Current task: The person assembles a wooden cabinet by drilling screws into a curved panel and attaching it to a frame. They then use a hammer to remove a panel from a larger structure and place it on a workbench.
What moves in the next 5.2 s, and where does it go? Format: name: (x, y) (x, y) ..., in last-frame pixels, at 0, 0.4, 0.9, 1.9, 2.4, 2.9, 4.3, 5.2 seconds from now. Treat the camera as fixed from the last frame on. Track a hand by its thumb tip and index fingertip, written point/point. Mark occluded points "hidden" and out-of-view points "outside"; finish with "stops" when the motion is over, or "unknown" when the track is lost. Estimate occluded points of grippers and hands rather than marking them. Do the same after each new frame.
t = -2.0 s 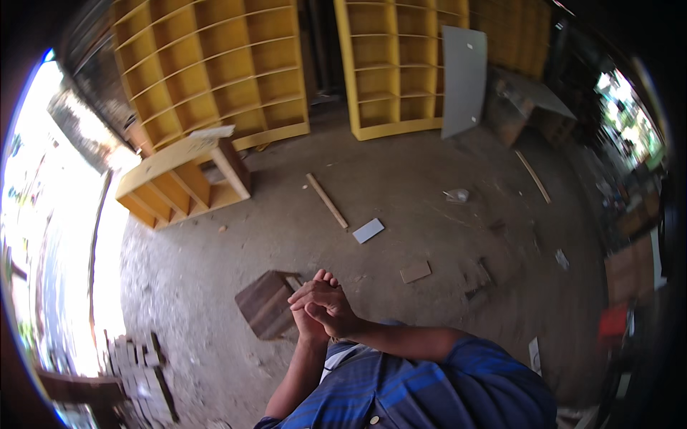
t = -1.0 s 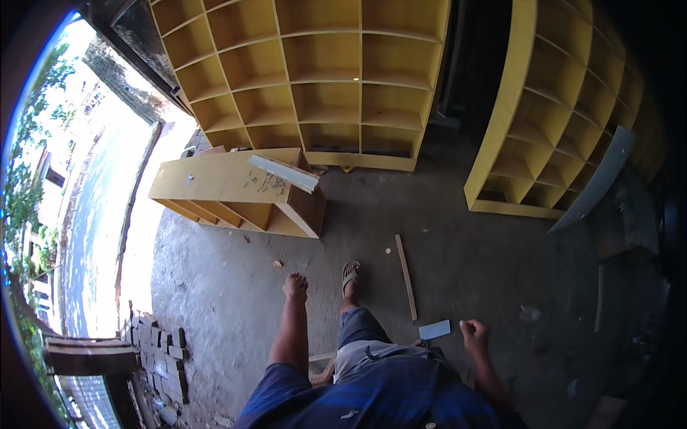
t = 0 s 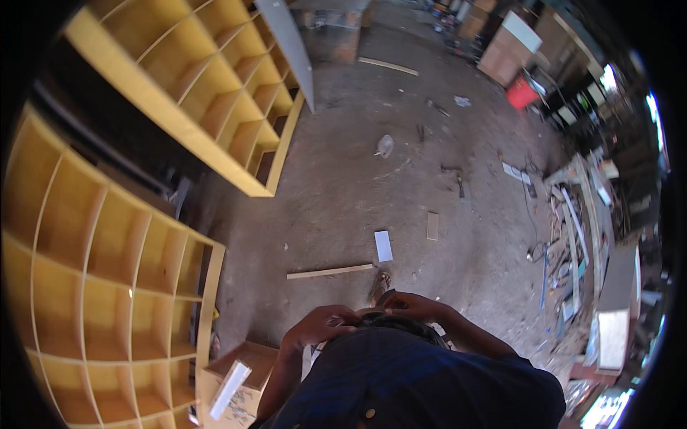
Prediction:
hatchet with wooden handle: (437, 107) (437, 107) (437, 107) (437, 107) (437, 107) (437, 107) (437, 107) (454, 106)
left hand: (348, 324)/(351, 316) (426, 282)/(423, 278) (463, 253)/(457, 251) (468, 143)/(467, 148) (472, 120)/(472, 124) (471, 92)/(471, 96) (430, 71)/(428, 71) (434, 76)/(433, 77)
right hand: (389, 315)/(384, 309) (443, 293)/(435, 281) (469, 268)/(466, 262) (489, 151)/(484, 153) (484, 130)/(478, 131) (479, 103)/(477, 105) (443, 105)/(443, 107) (444, 102)/(443, 106)

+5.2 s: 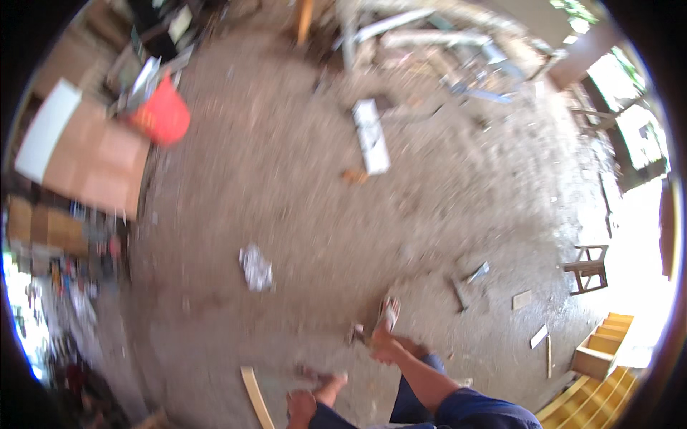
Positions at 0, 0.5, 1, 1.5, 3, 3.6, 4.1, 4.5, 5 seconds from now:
hatchet with wooden handle: (363, 338) (511, 222) (540, 136) (591, 108) (591, 91) (589, 77) (585, 43) (578, 29) (577, 28)
left hand: (312, 396)/(308, 393) (457, 238)/(445, 225) (537, 166)/(532, 160) (576, 111)/(576, 110) (569, 40)/(567, 33) (573, 30)/(572, 19) (575, 31)/(570, 21) (575, 27)/(570, 16) (570, 26)/(567, 15)
right hand: (370, 361)/(377, 358) (499, 303)/(493, 293) (525, 188)/(531, 191) (572, 120)/(572, 127) (586, 98)/(585, 102) (588, 88)/(587, 90) (581, 54)/(580, 53) (576, 38)/(573, 38) (575, 36)/(572, 36)

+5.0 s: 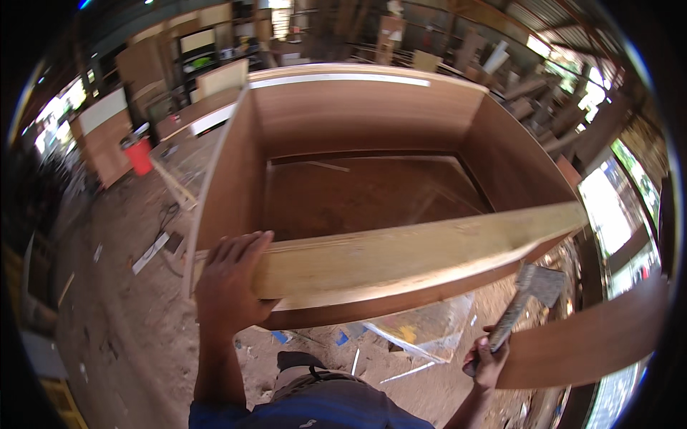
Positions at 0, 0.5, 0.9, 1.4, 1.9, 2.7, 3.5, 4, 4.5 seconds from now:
hatchet with wooden handle: (513, 311) (455, 195) (317, 230) (235, 251) (257, 247) (266, 230) (308, 205) (302, 234) (253, 244)
brown rectangular plywood panel: (230, 177) (230, 177) (230, 177) (230, 177) (230, 177) (230, 177) (238, 186) (241, 196) (258, 211)
left hand: (273, 293)/(269, 234) (241, 325)/(218, 262) (231, 319)/(201, 241) (217, 305)/(201, 221) (246, 260)/(253, 235) (219, 232)/(208, 244) (220, 239)/(207, 247) (207, 237)/(209, 249) (215, 213)/(224, 189)
right hand: (483, 337)/(487, 329) (445, 277)/(443, 249) (331, 267)/(334, 273) (237, 258)/(263, 297) (245, 233)/(271, 286) (287, 241)/(289, 288) (322, 222)/(302, 251) (285, 263)/(304, 284) (226, 261)/(252, 291)

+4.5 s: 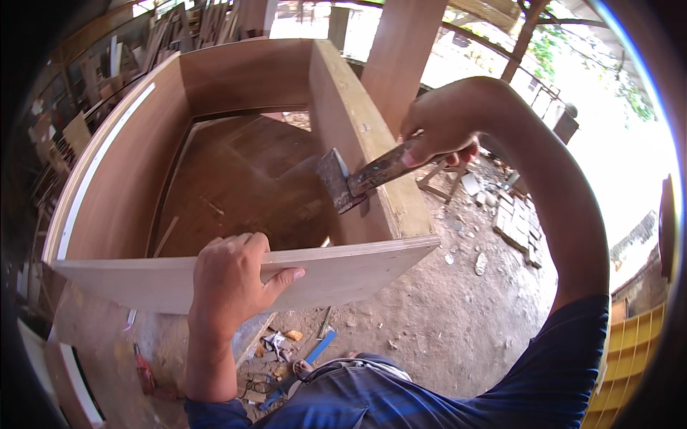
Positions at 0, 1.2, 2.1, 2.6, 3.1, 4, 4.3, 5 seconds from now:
hatchet with wooden handle: (372, 175) (366, 232) (337, 230) (337, 266) (337, 288) (324, 255) (349, 252) (437, 238)
brown rectangular plywood panel: (242, 281) (194, 283) (187, 279) (194, 275) (191, 287) (180, 305) (193, 314) (209, 337)
left hand: (297, 271)/(258, 261) (301, 312)/(285, 258) (289, 287)/(289, 255) (283, 289)/(291, 261) (278, 294)/(282, 270) (281, 301)/(281, 278) (284, 315)/(281, 297) (285, 347)/(280, 327)
right hand: (414, 164)/(425, 153) (397, 230)/(398, 207) (347, 239)/(351, 229) (342, 267)/(347, 260) (346, 286)/(357, 283) (350, 256)/(346, 241) (364, 241)/(369, 235) (525, 262)/(511, 218)

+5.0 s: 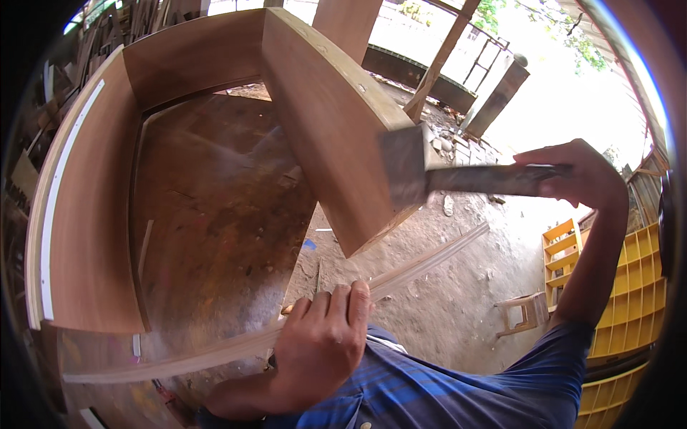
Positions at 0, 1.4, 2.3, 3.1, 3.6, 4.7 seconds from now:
hatchet with wooden handle: (467, 178) (444, 311) (464, 316) (430, 309) (403, 308) (417, 358)
brown rectangular plywood panel: (279, 335) (315, 370) (287, 368) (295, 373) (302, 384) (296, 414)
left hand: (364, 309)/(355, 291) (367, 416)/outside (319, 412)/(314, 405) (322, 426)/(318, 417) (326, 428)/(322, 420) outside
right hand: (539, 187)/(519, 158) (425, 302)/(425, 299) (465, 331)/(466, 326) (430, 322)/(432, 318) (389, 303)/(382, 306) (398, 357)/(387, 357)

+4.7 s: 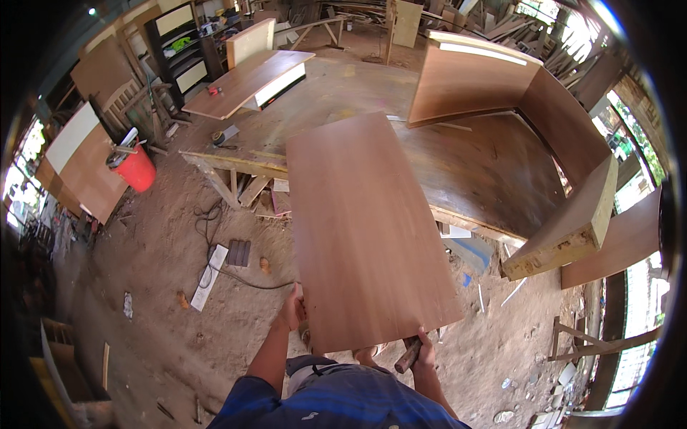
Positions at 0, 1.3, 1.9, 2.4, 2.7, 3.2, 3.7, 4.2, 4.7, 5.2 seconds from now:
hatchet with wooden handle: (411, 354) (367, 310) (392, 334) (381, 328) (385, 328) (400, 342) (441, 326) (450, 311) (473, 351) (528, 360)
brown rectangular plywood panel: (365, 231) (304, 165) (303, 168) (298, 165) (283, 147) stops
left hand: (296, 285)/(315, 295) (223, 231)/(227, 230) (267, 247)/(271, 249) (276, 241)/(278, 242) (246, 209)/(249, 212) (267, 252)/(269, 260) (317, 339)/(311, 338) (370, 366)/(360, 365) (399, 410)/(398, 412) (417, 374)/(416, 374)
right hand: (421, 328)/(415, 323) (353, 310)/(350, 314) (383, 329)/(378, 336) (373, 327)/(369, 336) (375, 329)/(370, 336) (389, 338)/(384, 345) (433, 322)/(431, 327) (437, 320)/(438, 321) (468, 363)/(466, 364) (519, 369)/(519, 369)

